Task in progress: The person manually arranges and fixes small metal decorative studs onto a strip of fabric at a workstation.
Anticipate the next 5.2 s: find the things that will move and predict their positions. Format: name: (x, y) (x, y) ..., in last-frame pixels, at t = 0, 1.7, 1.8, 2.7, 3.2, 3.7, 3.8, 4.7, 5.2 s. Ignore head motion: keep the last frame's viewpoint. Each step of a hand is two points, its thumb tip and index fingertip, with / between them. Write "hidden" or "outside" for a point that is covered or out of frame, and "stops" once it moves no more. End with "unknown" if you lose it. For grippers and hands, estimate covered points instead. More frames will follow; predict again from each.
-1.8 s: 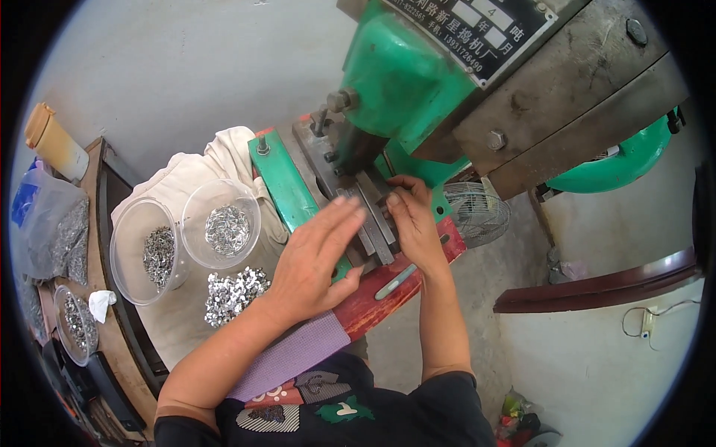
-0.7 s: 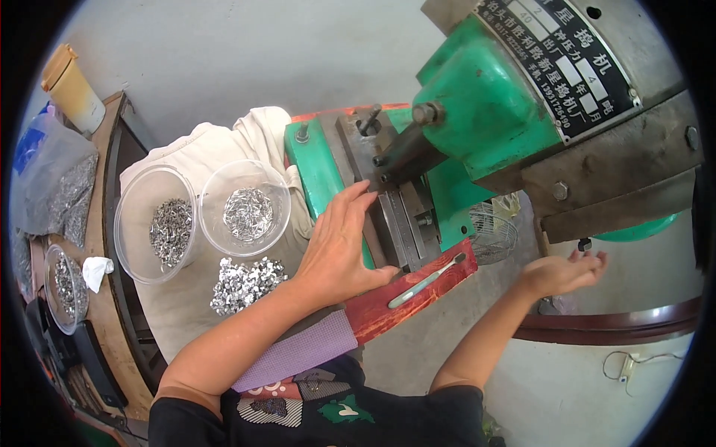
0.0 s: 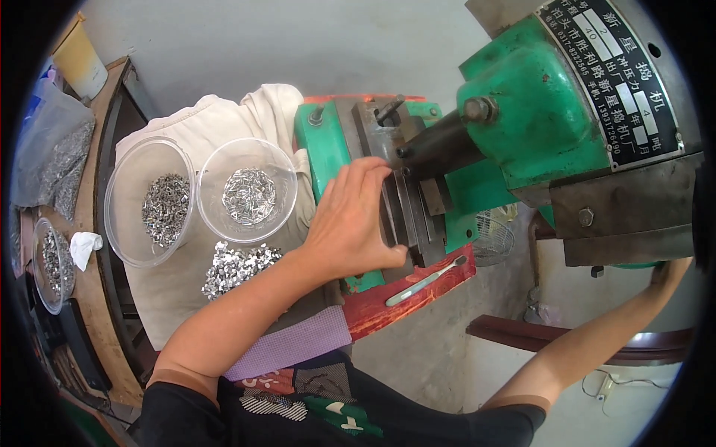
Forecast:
dark slotted metal jig bar: (401, 210) (363, 184) (412, 180) (406, 229) (423, 220) (424, 224) (427, 227) (407, 327) (230, 208)
thin flat steel strip: (413, 209) (371, 183) (422, 180) hidden hidden hidden hidden (409, 328) (231, 215)
green press handwheel: (635, 255) hidden hidden (637, 248) (610, 274) stops
left hand: (393, 242)/(385, 171) (391, 224)/(376, 147) (408, 213)/(397, 141) (393, 269)/(384, 195) (409, 271)/(402, 186) (404, 273)/(407, 192) (401, 270)/(408, 191) (410, 318)/(399, 311) (194, 239)/(210, 199)

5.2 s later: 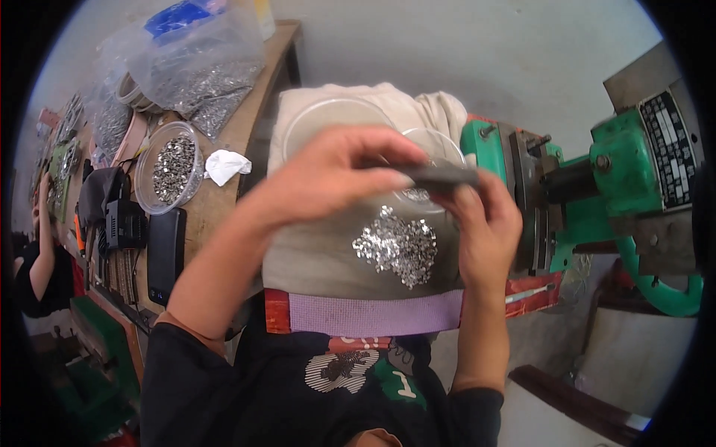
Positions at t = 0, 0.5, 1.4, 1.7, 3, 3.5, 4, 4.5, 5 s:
dark slotted metal jig bar: (431, 175) (367, 153) (372, 315) (372, 315) (372, 315) (372, 315) (372, 315) (372, 315) (361, 315)
thin flat steel strip: (434, 180) (436, 251) hidden hidden hidden hidden hidden hidden (366, 303)
left hand: (400, 187)/(419, 162) (336, 182)/(353, 157) (351, 306)/(351, 288) (363, 270)/(363, 257) (341, 276)/(343, 264) (346, 273)/(349, 265) (339, 276)/(346, 268) (353, 277)/(349, 269) (344, 319)/(343, 310)
right hand: (451, 191)/(452, 172) (461, 250)/(463, 235) (381, 284)/(388, 276) (383, 276)/(391, 270) (378, 279)/(382, 272) (385, 282)/(388, 273) (379, 277)/(379, 270) (374, 284)/(382, 278) (369, 321)/(367, 313)

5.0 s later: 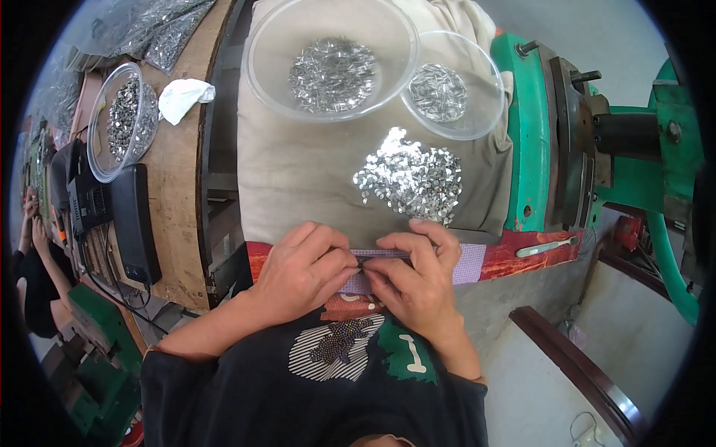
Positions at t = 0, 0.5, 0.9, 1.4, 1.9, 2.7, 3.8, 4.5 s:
dark slotted metal jig bar: (367, 266) (368, 262) (364, 260) (371, 259) (374, 258) (381, 257) (379, 263) (370, 263)
left hand: (347, 273)/(346, 263) (346, 277)/(348, 255) (344, 272)/(342, 256) (343, 257)/(340, 245) (336, 199)/(339, 186) (363, 215)/(361, 202) (335, 235)/(328, 230) (348, 276)/(349, 261)
right hand: (376, 274)/(375, 266) (371, 209)/(378, 201) (383, 244)/(389, 238) (382, 214)/(385, 202) (377, 212)/(380, 202) (404, 269)/(406, 264) (388, 221)/(387, 211) (381, 276)/(388, 267)

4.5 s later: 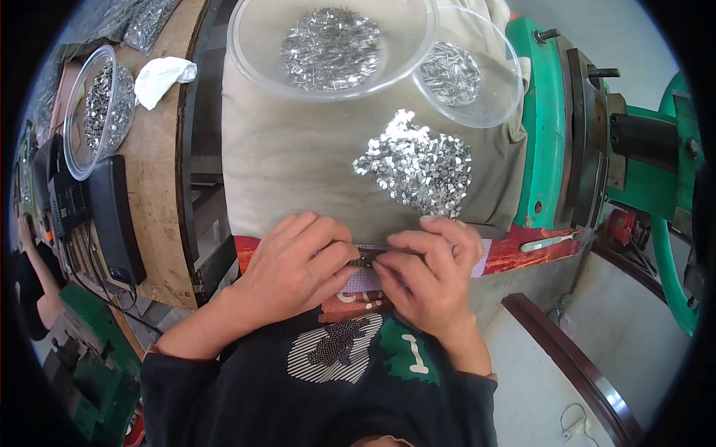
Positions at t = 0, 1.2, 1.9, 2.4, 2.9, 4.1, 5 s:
dark slotted metal jig bar: (369, 258) (384, 260) (386, 260) (384, 261) (379, 261) (390, 261) (393, 262)
left hand: (345, 272)/(347, 256) (362, 274)/(360, 260) (364, 271)/(365, 262) (365, 269)/(364, 260) (326, 212)/(325, 204) (369, 272)/(371, 260) (372, 274)/(375, 252)
right hand: (381, 271)/(389, 263) (371, 183)/(372, 176) (386, 207)/(391, 203) (397, 273)/(404, 262) (384, 202)/(385, 194) (411, 241)/(414, 235) (406, 209)/(411, 202)

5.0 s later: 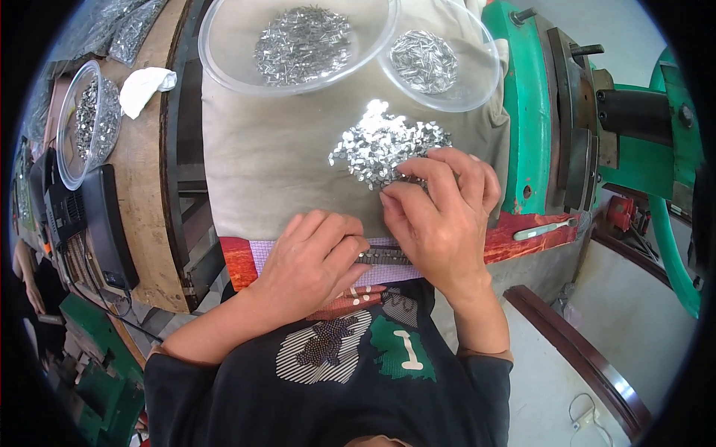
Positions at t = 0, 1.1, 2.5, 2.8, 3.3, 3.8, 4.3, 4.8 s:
dark slotted metal jig bar: (380, 256) (371, 255) (370, 254) (365, 255) (370, 255) stops
left hand: (360, 270)/(360, 247) (349, 269)/(349, 252) (355, 270)/(355, 254) (347, 273)/(347, 252) (349, 265)/(347, 255) unknown
right hand: (390, 201)/(394, 194) (394, 266)/(398, 256) (406, 240)/(412, 229) (403, 255)/(411, 244) (395, 267)/(398, 256) (392, 269)/(394, 257) (394, 253)/(398, 241) (379, 193)/(384, 187)

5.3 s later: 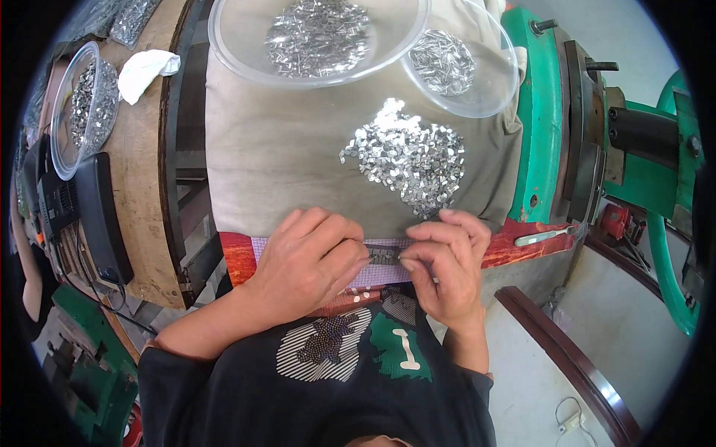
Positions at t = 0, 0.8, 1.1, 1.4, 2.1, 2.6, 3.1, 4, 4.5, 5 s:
dark slotted metal jig bar: (378, 256) (394, 257) (389, 256) (366, 256) (365, 254) (356, 255) (345, 254) (325, 251) (346, 253) (360, 254)
thin flat steel strip: (375, 245) (375, 245) (375, 245) (375, 245) (375, 245) (366, 244) (354, 241) (334, 240) (352, 244) (363, 245)
left hand: (357, 267)/(356, 255) (377, 266)/(379, 254) (372, 272)/(373, 254) (339, 269)/(342, 250) (341, 264)/(341, 254) (334, 268)/(334, 250) (321, 267)/(327, 254) (305, 262)/(302, 249) (305, 265)/(301, 250) (328, 274)/(336, 255)
right hand: (403, 262)/(408, 255) (401, 266)/(407, 259) (399, 270)/(402, 261) (396, 274)/(391, 259) (387, 272)/(385, 254) (382, 274)/(378, 257) (368, 272)/(360, 255) (357, 270)/(344, 255) (385, 271)/(386, 259) (387, 273)/(386, 262)

